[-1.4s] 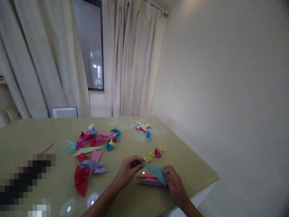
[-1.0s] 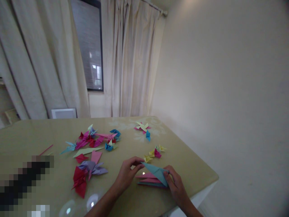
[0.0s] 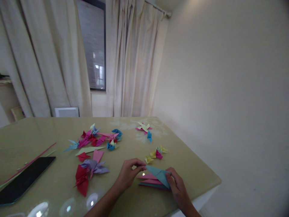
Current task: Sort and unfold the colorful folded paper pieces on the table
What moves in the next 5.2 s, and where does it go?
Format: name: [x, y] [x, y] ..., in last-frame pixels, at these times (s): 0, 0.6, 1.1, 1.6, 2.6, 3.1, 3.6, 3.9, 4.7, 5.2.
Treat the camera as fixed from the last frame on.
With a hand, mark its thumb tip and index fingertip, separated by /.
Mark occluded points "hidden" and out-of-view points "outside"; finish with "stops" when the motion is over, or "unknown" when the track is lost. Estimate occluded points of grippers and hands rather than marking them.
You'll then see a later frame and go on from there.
teal paper airplane: [159, 174] [158, 178] [158, 178] [158, 177] [158, 178] [157, 177] [158, 177] [156, 177] [154, 180] [156, 180]
stack of folded paper airplanes: [153, 182] [157, 184] [158, 185] [159, 184] [159, 185] [159, 184] [159, 185] [157, 185] stops
pink paper airplane: [149, 177] [149, 177] [152, 175] [155, 173] stops
left hand: [146, 167]/[146, 166] [149, 186]/[149, 174] [149, 186]/[152, 176] [149, 184]/[151, 178] [151, 186]/[153, 180] [151, 187]/[153, 177] [149, 185]/[151, 178] [148, 184]/[150, 175] [150, 185]/[148, 176] [150, 180]/[150, 175]
right hand: [167, 173]/[164, 178] [164, 170]/[168, 178] [164, 170]/[166, 175] [165, 170]/[165, 167] [164, 172]/[164, 167] [164, 172]/[164, 167] [164, 172]/[164, 167] [159, 174]/[160, 167] [153, 182]/[153, 175] [153, 184]/[153, 175]

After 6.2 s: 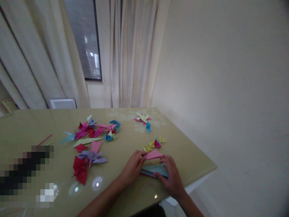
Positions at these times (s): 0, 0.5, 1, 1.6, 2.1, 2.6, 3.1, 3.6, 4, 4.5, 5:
stack of folded paper airplanes: [153, 173] [158, 174] [156, 172] [156, 171] [156, 171] [154, 171] [155, 171] [155, 171] [155, 172] [156, 170] [151, 154]
pink paper airplane: [154, 155] [157, 166] [156, 168] [156, 170] [156, 170] [155, 170] [155, 170] [155, 170] [155, 171] [157, 169] [152, 152]
left hand: [145, 157]/[148, 154] [151, 174]/[153, 167] [151, 176]/[154, 167] [149, 174]/[151, 169] [148, 174]/[149, 168] [148, 174]/[147, 168] [147, 173]/[146, 168] [146, 169]/[147, 169] [150, 178]/[148, 171] [151, 179]/[151, 168] [143, 162]/[143, 161]
right hand: [155, 171]/[159, 163] [165, 161]/[165, 158] [157, 162]/[156, 160] [153, 167]/[155, 169] [151, 169]/[154, 169] [150, 171]/[153, 168] [150, 170]/[153, 169] [151, 171]/[152, 168] [150, 171]/[156, 171] [152, 168]/[157, 171] [158, 146]/[152, 142]

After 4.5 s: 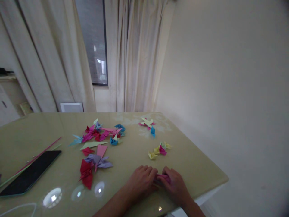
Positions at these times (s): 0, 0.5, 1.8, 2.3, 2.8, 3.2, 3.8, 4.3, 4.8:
stack of folded paper airplanes: [161, 178] [157, 161] [150, 166] [156, 168] [158, 171] [155, 174] stops
pink paper airplane: [162, 177] [157, 158] [151, 162] [155, 166] [159, 169] [155, 173] stops
light green origami flower: [116, 138] [116, 138] [116, 138] [116, 138] [116, 138] [116, 138] [126, 146] [146, 151] [152, 164]
teal origami flower: hidden [123, 132] [123, 132] [123, 132] [123, 132] [123, 132] [123, 132] [123, 132] [131, 135]
large red origami crane: [87, 174] [87, 174] [87, 174] [87, 174] [87, 174] [87, 174] [79, 172] [77, 171] [77, 171]
left hand: [156, 188]/[156, 176] [148, 168]/[147, 168] [144, 170]/[143, 173] [152, 172]/[148, 175] [151, 176]/[149, 170] [152, 174]/[150, 167] [125, 149]/[124, 147] [147, 151]/[148, 146] [131, 138]/[132, 134]
right hand: [157, 175]/[162, 179] [164, 152]/[158, 147] [150, 170]/[152, 155] [154, 162]/[156, 167] [161, 175]/[161, 162] [157, 178]/[156, 174] [156, 180]/[158, 172] [156, 183]/[157, 173] [156, 183]/[158, 173]

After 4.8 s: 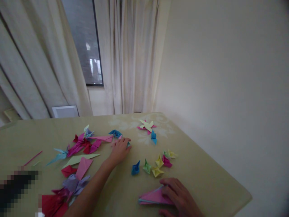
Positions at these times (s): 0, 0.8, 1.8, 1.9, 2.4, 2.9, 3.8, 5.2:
teal origami flower: [128, 144] hidden [152, 171] stops
blue origami flower: [117, 134] [117, 134] [120, 136] [122, 141] [126, 144] [147, 162] stops
blue origami crane: [113, 133] [113, 133] [113, 133] [113, 133] [113, 133] [113, 133] [128, 134] [164, 137]
pink paper airplane: [105, 139] [105, 139] [105, 139] [105, 139] [105, 139] [105, 139] [105, 139] [123, 149]
left hand: [128, 146]/[129, 142] [147, 155]/[151, 155] [119, 144]/[122, 142] [120, 146]/[122, 146] [124, 149]/[128, 148] [123, 141]/[127, 139] [127, 136]/[128, 133] [120, 150]/[118, 151]
right hand: [160, 211]/[162, 196] [160, 210]/[163, 198] [162, 206]/[163, 199] [162, 206]/[163, 199] [162, 205]/[163, 200] [163, 206]/[164, 202] [167, 206]/[166, 196] [165, 139]/[163, 132]

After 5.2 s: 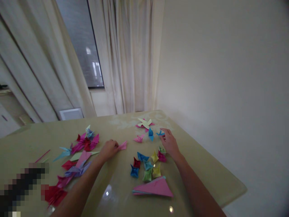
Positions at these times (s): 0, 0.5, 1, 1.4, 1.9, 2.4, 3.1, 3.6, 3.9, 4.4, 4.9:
pink paper airplane: [121, 146] [133, 160] [144, 172] [155, 187] [155, 184] [155, 188] [152, 185] stops
lavender origami crane: [79, 171] [79, 171] [79, 171] [79, 171] [79, 171] [79, 171] [79, 171] [101, 161] [113, 155] [130, 143] [146, 142]
pink paper airplane: [83, 159] [83, 159] [83, 159] [83, 159] [83, 159] [83, 159] [83, 159] [83, 159] [83, 159] [83, 159] [88, 155]
left hand: [119, 147]/[117, 148] [130, 163]/[130, 157] [135, 172]/[140, 176] [149, 195]/[147, 186] [146, 190]/[144, 188] [146, 194]/[145, 188] [133, 172]/[132, 174] [90, 159]/[95, 161] [112, 152]/[116, 149] [100, 151]/[105, 149] [82, 160]/[85, 161]
right hand: [161, 135]/[159, 129] [133, 166]/[129, 154] [150, 169]/[151, 173] [159, 181]/[162, 188] [155, 192]/[157, 176] [153, 191]/[156, 183] [154, 192]/[155, 182] [155, 192]/[156, 180] [143, 167]/[143, 162] [135, 143]/[133, 145] [151, 141]/[149, 136]

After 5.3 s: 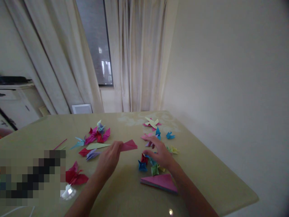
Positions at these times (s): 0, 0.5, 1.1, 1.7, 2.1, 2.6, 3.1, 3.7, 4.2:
pink paper airplane: [128, 146] [163, 167] [155, 181] [155, 181] [155, 181] [155, 181] [155, 181] [155, 181] hidden
lavender origami crane: [93, 155] [107, 153] [126, 150] [158, 134] [159, 138] stops
light green paper airplane: [97, 146] [97, 146] [97, 146] [97, 146] [120, 152] [122, 140] [144, 155] [166, 179] [161, 186]
left hand: [119, 146]/[122, 146] [100, 150]/[98, 147] [128, 149]/[128, 140] [114, 147]/[116, 141] [116, 153]/[118, 145] [120, 146]/[119, 151] [143, 162]/[139, 174] [152, 185]/[152, 181] [151, 185]/[147, 176]
right hand: [143, 150]/[143, 140] [168, 167]/[167, 165] [149, 163]/[149, 157] [156, 136]/[156, 137] [167, 137]/[167, 134] [146, 143]/[146, 143] [145, 148]/[148, 150] [164, 166]/[163, 172] [157, 173]/[157, 180]

